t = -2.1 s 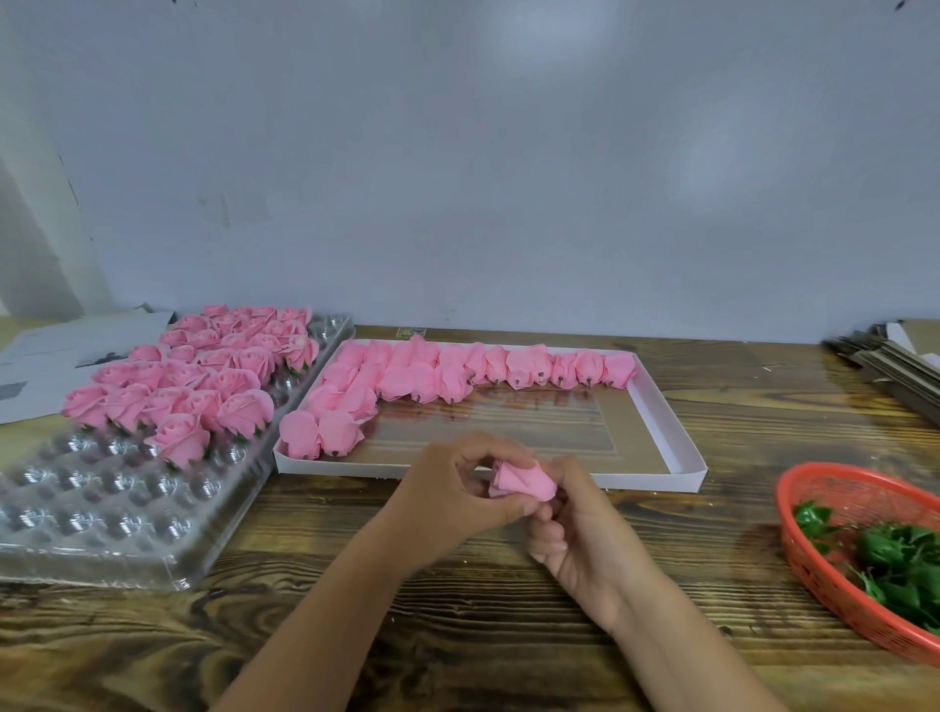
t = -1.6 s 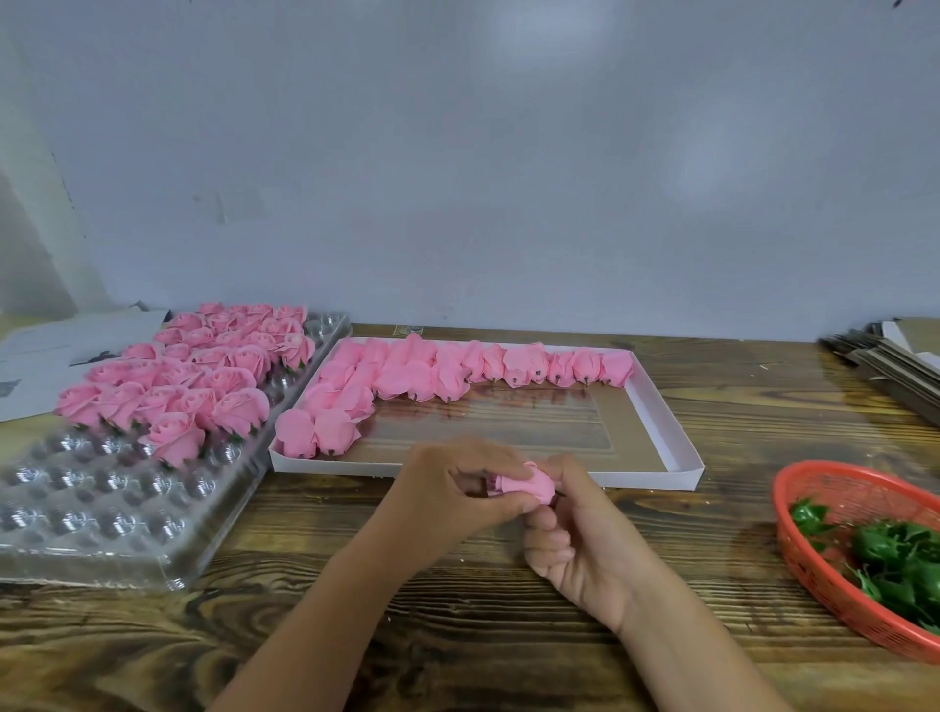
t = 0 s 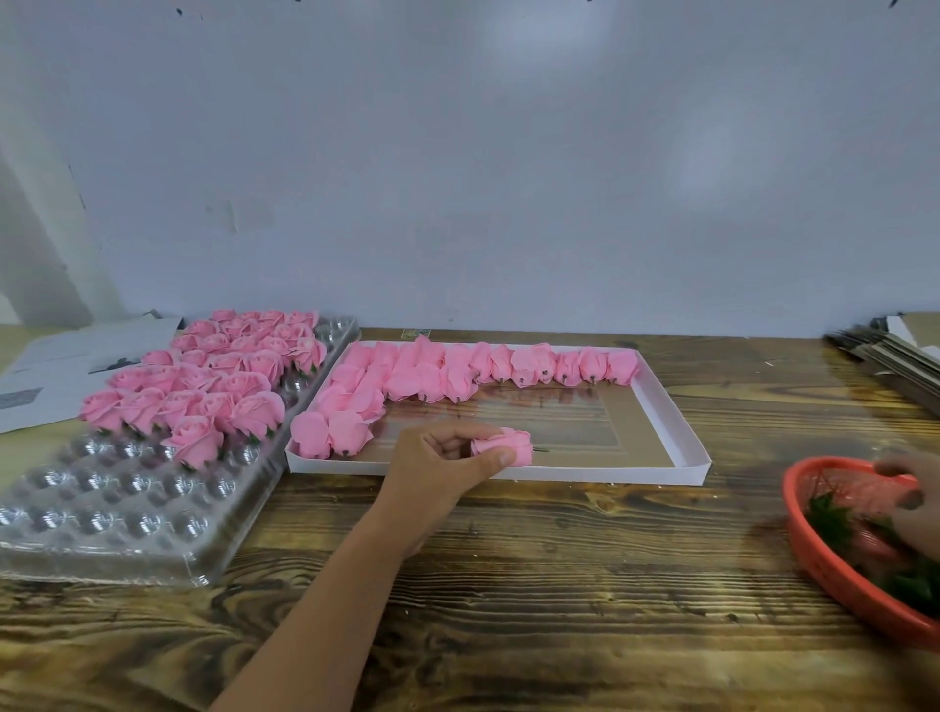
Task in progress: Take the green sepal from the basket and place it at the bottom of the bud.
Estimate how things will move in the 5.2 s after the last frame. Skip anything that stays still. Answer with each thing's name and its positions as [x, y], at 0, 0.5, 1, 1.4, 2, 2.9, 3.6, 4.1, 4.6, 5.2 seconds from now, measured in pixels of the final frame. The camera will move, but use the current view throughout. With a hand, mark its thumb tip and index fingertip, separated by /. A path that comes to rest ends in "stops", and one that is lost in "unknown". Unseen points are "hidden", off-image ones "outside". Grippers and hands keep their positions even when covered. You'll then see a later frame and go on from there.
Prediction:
pink rose bud: [504, 446] [502, 446] [503, 446] [503, 445] [501, 446] [499, 450] [500, 455] [497, 459] [517, 446] [483, 474]
green sepal: hidden [882, 490] [748, 463] [611, 435] [540, 449] [527, 449] [524, 457] [521, 463] hidden hidden
left hand: [510, 453]/[509, 423] [508, 452]/[507, 426] [508, 453]/[505, 427] [508, 452]/[507, 426] [510, 451]/[510, 424] [510, 454]/[509, 431] [515, 461]/[516, 439] [512, 467]/[513, 441] [525, 472]/[511, 417] [526, 447]/[536, 452]

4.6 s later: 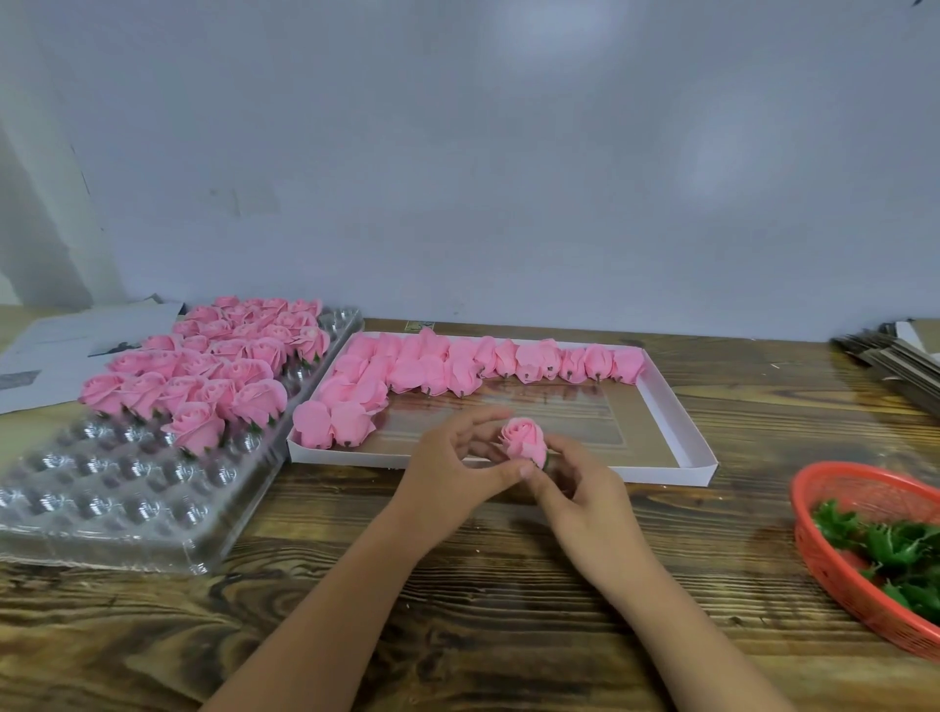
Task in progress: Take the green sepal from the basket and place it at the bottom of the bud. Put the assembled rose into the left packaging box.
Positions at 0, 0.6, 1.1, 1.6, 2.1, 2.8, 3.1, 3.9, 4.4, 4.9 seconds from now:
pink rose bud: [523, 442] [488, 468] [505, 459] [495, 466] [507, 457] [516, 450] [513, 448] [407, 357] [302, 339] [301, 337]
left hand: [531, 468]/[518, 412] [533, 443]/[543, 448] [552, 486]/[543, 420] [536, 456]/[548, 466] [551, 477]/[547, 426] [558, 495]/[540, 414] [536, 477]/[525, 407] [426, 375]/[409, 330] [312, 363]/[303, 330] [305, 356]/[302, 330]
right hand: [518, 465]/[515, 434] [486, 504]/[478, 475] [501, 475]/[484, 454] [491, 505]/[483, 494] [501, 481]/[481, 470] [506, 477]/[495, 456] [505, 482]/[505, 447] [527, 468]/[539, 431] [542, 462]/[541, 429] [543, 467]/[536, 432]

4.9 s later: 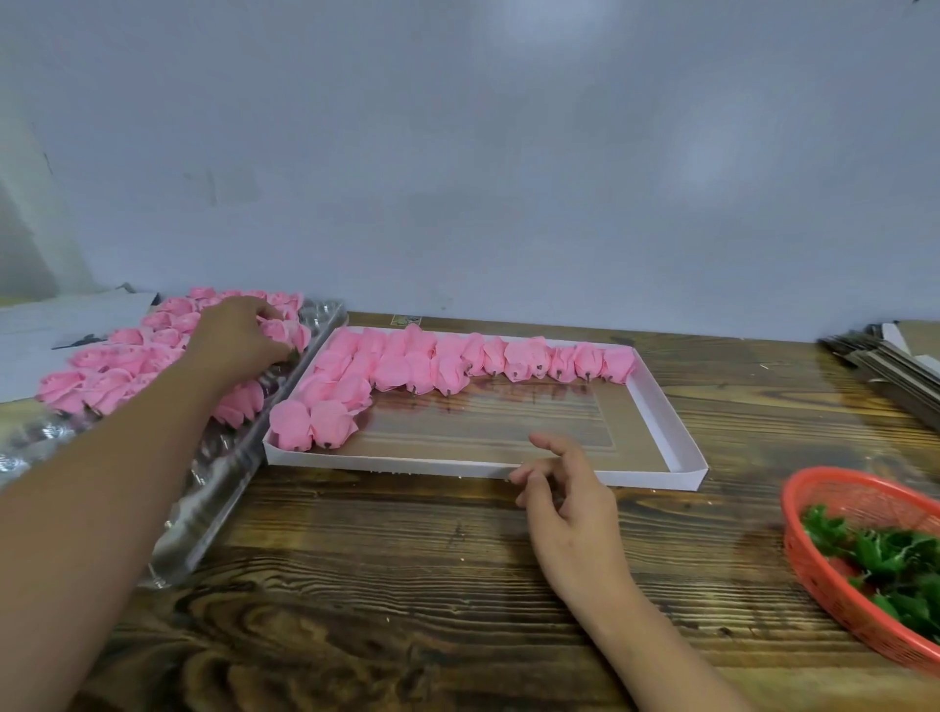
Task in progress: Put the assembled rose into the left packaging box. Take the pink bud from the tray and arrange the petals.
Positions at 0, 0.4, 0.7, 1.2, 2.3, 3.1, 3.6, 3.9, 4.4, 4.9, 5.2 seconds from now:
pink rose bud: [279, 333] [278, 352] [279, 354] [280, 356] [268, 358] stops
pink rose bud: [451, 376] [451, 376] [451, 376] [451, 376] [451, 376] [451, 376] [437, 368] [446, 371] [473, 381] [479, 387] [473, 404]
left hand: [284, 353]/[281, 325] [271, 361]/[276, 348] [277, 367]/[273, 349] [266, 358]/[270, 353] [458, 463]/[447, 461] [448, 459]/[436, 462] [448, 461]/[440, 464] [447, 461]/[435, 464] [448, 459]/[449, 451] [488, 420]/[481, 416] [525, 406]/[529, 409]
right hand: [531, 472]/[524, 437] [533, 473]/[525, 436] [532, 472]/[525, 437] [533, 472]/[522, 440] [524, 447]/[521, 437] [440, 386]/[453, 389] [445, 385]/[445, 376] [449, 374]/[453, 386] [476, 391]/[496, 401] [471, 408]/[471, 390] [472, 440]/[465, 408]

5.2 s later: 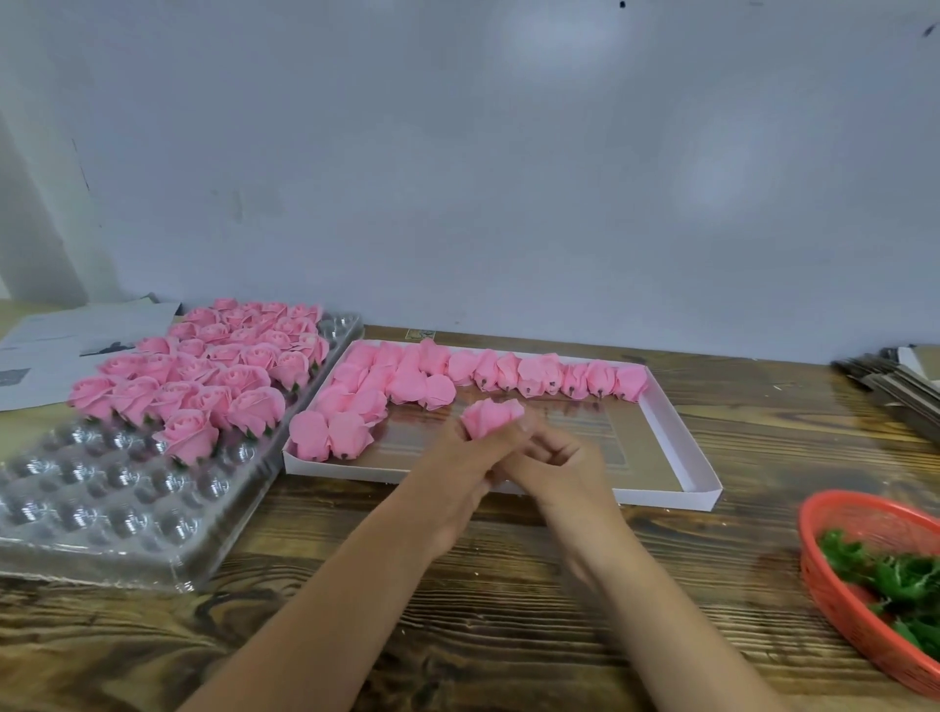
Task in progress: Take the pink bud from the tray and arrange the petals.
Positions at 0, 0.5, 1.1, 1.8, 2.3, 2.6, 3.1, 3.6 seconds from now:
pink rose bud: [492, 418] [475, 450] [469, 455] [471, 462] [466, 471] [482, 467] [494, 463] [505, 474]
left hand: [543, 421]/[546, 425] [535, 453]/[553, 440] [493, 416]/[524, 435] [498, 423]/[527, 439] [458, 405]/[507, 431] [475, 405]/[517, 425] [509, 455]/[510, 430] [513, 476]/[524, 447]
right hand: [489, 454]/[483, 423] [481, 485]/[461, 460] [463, 481]/[474, 431] [471, 476]/[462, 477] [447, 497]/[464, 447] [468, 482]/[474, 452] [510, 456]/[495, 445] [508, 453]/[499, 458]

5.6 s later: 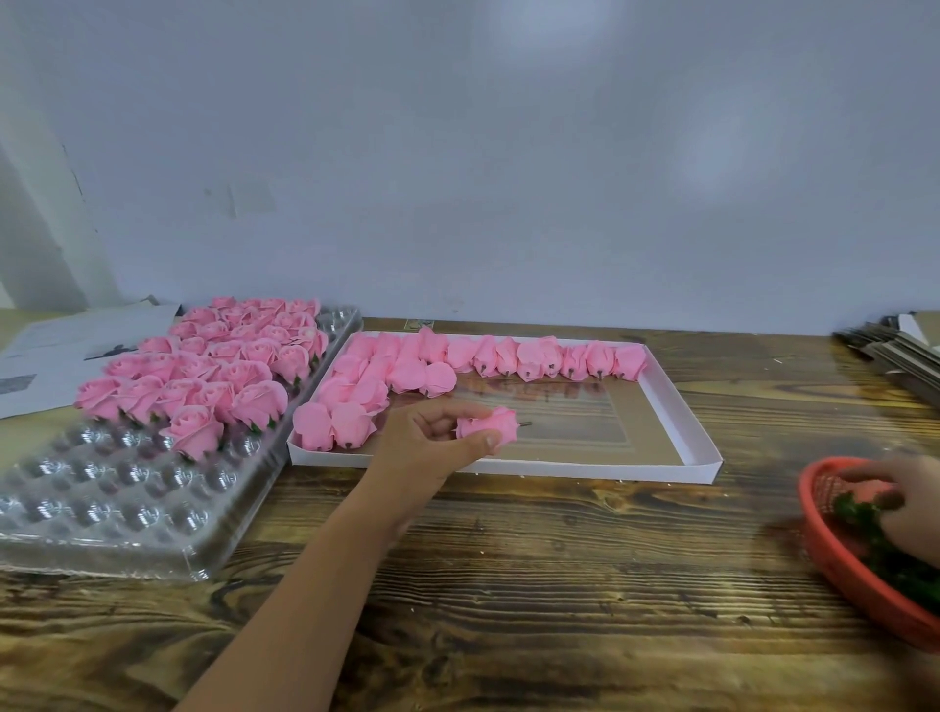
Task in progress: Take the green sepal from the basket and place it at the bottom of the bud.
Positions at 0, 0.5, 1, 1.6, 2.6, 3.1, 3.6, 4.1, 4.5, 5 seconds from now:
pink rose bud: [491, 427] [491, 427] [497, 432] [505, 443] [497, 447] [497, 454] [511, 446] [513, 445] [483, 468] [498, 450]
green sepal: hidden [830, 438] [549, 430] [540, 439] [520, 447] [519, 461] [539, 454] [527, 471] hidden hidden
left hand: [500, 435]/[497, 404] [500, 434]/[499, 404] [506, 442]/[505, 413] [514, 456]/[515, 425] [514, 458]/[514, 433] [516, 468]/[522, 435] [526, 463]/[520, 422] [520, 443]/[515, 407] [524, 445]/[534, 465] [547, 470]/[531, 405]

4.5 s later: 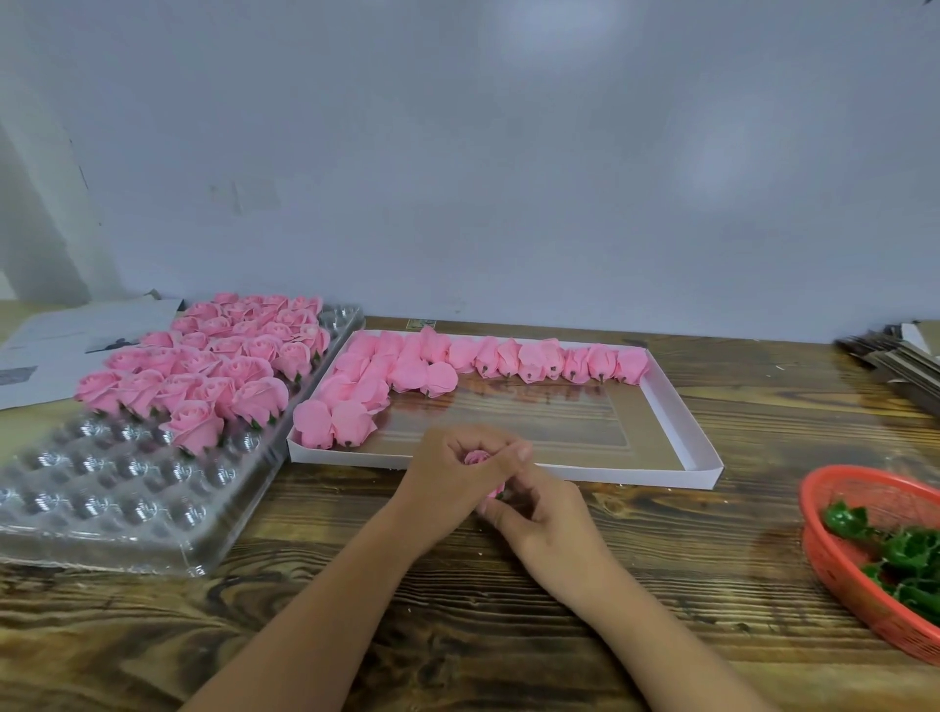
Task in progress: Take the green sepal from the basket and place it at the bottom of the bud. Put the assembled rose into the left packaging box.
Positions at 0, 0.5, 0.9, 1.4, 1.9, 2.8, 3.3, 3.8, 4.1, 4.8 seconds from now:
pink rose bud: [483, 468] [499, 451] [485, 466] [495, 449] [486, 458] [500, 454] [485, 451] [291, 328] [287, 356] [285, 375]
green sepal: hidden hidden hidden hidden hidden [529, 476] [512, 472] [311, 350] hidden hidden
left hand: [525, 447]/[535, 467] [547, 472]/[532, 406] [526, 450]/[534, 463] [536, 456]/[532, 406] [530, 459]/[540, 458] [519, 480]/[515, 427] [502, 476]/[503, 431] [306, 351]/[300, 310] [296, 378]/[297, 346] [289, 391]/[279, 382]
right hand: [477, 500]/[467, 466] [496, 480]/[482, 443] [478, 496]/[476, 473] [484, 481]/[478, 455] [477, 493]/[476, 479] [495, 484]/[501, 450] [482, 489]/[509, 433] [510, 461]/[531, 414] [517, 463]/[531, 418] [524, 466]/[529, 420]

